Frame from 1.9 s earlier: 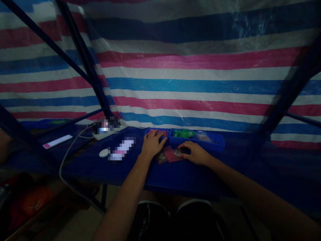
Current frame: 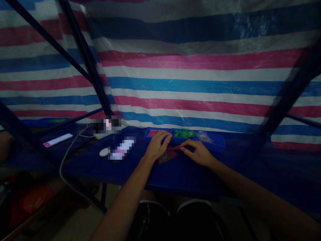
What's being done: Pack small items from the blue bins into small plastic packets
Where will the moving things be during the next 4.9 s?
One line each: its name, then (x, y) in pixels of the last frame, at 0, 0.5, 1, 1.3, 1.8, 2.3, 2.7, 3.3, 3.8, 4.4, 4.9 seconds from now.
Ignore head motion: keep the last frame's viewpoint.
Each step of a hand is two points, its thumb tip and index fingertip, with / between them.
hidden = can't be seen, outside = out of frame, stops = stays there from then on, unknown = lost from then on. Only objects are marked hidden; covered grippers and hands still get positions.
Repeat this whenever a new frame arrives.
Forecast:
pink plastic packet: (177, 149) (182, 144) (181, 146) (180, 148) (178, 154) (180, 144) (180, 145) (184, 137) (168, 126) (161, 132) (161, 132)
left hand: (171, 137)/(174, 137) (178, 140)/(178, 140) (178, 143)/(179, 140) (179, 141)/(179, 134) (183, 144)/(185, 138) (184, 148)/(184, 140) (185, 154)/(184, 143) (181, 145)/(178, 135) (161, 128)/(155, 123) (157, 132)/(156, 129) (169, 138)/(167, 135)
right hand: (182, 150)/(180, 149) (187, 140)/(186, 140) (185, 143)/(187, 142) (187, 142)/(183, 143) (185, 149)/(182, 147) (186, 145)/(185, 145) (186, 144)/(186, 145) (191, 137)/(190, 138) (191, 135)/(190, 137) (187, 140)/(186, 140) (177, 165)/(170, 156)

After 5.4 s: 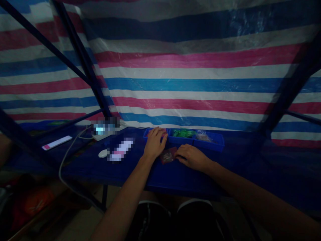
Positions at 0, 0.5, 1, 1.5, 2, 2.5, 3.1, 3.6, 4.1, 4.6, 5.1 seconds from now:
pink plastic packet: (169, 155) (177, 146) (182, 142) (181, 144) (181, 145) (179, 138) (152, 126) (159, 132) (157, 134) stops
left hand: (168, 136)/(169, 132) (181, 150)/(182, 145) (180, 146)/(179, 140) (181, 149)/(181, 141) (183, 153)/(183, 144) (178, 142)/(177, 139) (149, 125)/(147, 122) (168, 132)/(168, 130) (170, 140)/(169, 134) (171, 139)/(168, 136) (168, 138)/(168, 134)
right hand: (178, 159)/(175, 159) (185, 146)/(183, 141) (186, 141)/(185, 135) (184, 143)/(184, 137) (184, 143)/(184, 137) (189, 136)/(189, 133) (187, 137)/(188, 136) (185, 141)/(185, 140) (186, 143)/(185, 142) (199, 134)/(198, 124) (215, 147)/(213, 128)

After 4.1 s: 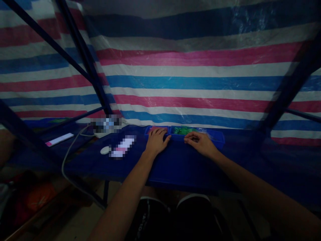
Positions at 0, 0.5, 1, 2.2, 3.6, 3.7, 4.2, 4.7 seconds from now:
blue plastic bin: (215, 137) (215, 137) (209, 137) (190, 143) (173, 142) (174, 141) (176, 141) (215, 131)
bunch of clear packets: (203, 131) (203, 131) (203, 131) (187, 146) hidden hidden hidden (182, 156)
left hand: (171, 136)/(169, 131) (171, 136)/(169, 133) (168, 135)/(169, 131) (179, 156)/(183, 138) (189, 163)/(189, 145) (189, 164)/(189, 145) (191, 163)/(191, 146) (188, 159)/(190, 155)
right hand: (186, 140)/(185, 139) (199, 131)/(198, 121) (215, 144)/(212, 126) (199, 147)/(196, 117) (177, 150)/(174, 129) (178, 149)/(175, 128) (180, 149)/(177, 128) (216, 123)/(220, 110)

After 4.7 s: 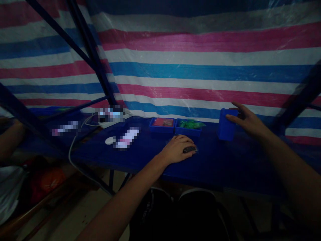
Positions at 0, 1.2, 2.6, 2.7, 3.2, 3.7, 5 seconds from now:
blue plastic bin: (190, 129) (189, 128) (205, 132) (204, 132) (197, 129) (198, 129) (208, 125)
bunch of clear packets: (190, 149) (167, 141) (159, 138) stops
bunch of green packets: (191, 125) (190, 124) (196, 134) (194, 139) (185, 151) (187, 147) (186, 142)
left hand: (195, 154)/(197, 149) (186, 145)/(186, 141) (181, 143)/(182, 131) (181, 144)/(184, 130) (182, 144)/(189, 130) (198, 161)/(194, 135) (200, 159)/(202, 146)
right hand: (228, 116)/(233, 102) (201, 136)/(201, 116) (212, 131)/(209, 109) (209, 131)/(208, 108) (194, 132)/(195, 102) (197, 131)/(194, 104) (203, 124)/(205, 100)

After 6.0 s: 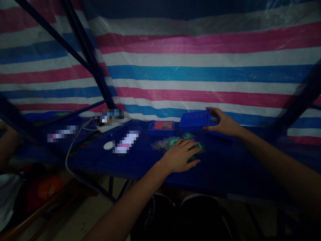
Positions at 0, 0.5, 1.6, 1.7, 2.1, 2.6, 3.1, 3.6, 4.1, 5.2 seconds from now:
blue plastic bin: (220, 135) (220, 135) (220, 135) (222, 129) (225, 131) stops
blue plastic bin: (195, 121) (190, 127) stops
left hand: (200, 162)/(204, 150) (186, 136)/(186, 126) (179, 130)/(181, 127) (180, 128)/(181, 126) (181, 128)/(181, 126) (178, 131)/(180, 130) (170, 125)/(161, 121) (174, 128)/(161, 117) unknown
right hand: (203, 129)/(204, 109) (200, 133)/(196, 126) (205, 134)/(202, 123) (201, 134)/(199, 121) (201, 128)/(199, 125) (201, 134)/(200, 134) (201, 135)/(200, 131) stops

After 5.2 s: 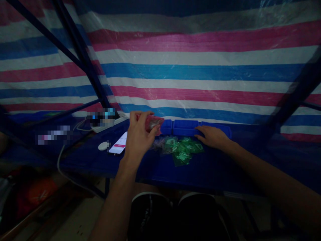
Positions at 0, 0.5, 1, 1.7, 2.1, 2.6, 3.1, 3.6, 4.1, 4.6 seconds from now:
stack of pink packets: (153, 125) (149, 141) (152, 143) (159, 145) (147, 145) stops
left hand: (157, 126)/(154, 114) (165, 149)/(169, 135) (172, 151)/(168, 139) (167, 144)/(162, 135) (190, 127)/(192, 128) (189, 128)/(191, 132) (189, 134)/(191, 123) (188, 132)/(190, 122) (189, 133)/(191, 126) (187, 131)/(188, 122)
right hand: (197, 136)/(195, 129) (197, 135)/(195, 129) (196, 130)/(197, 122) (186, 151)/(181, 147) (186, 148)/(182, 147) (187, 146)/(184, 145) (193, 130)/(193, 129) (190, 134)/(194, 129) (194, 128)/(192, 128) (191, 132)/(193, 127)

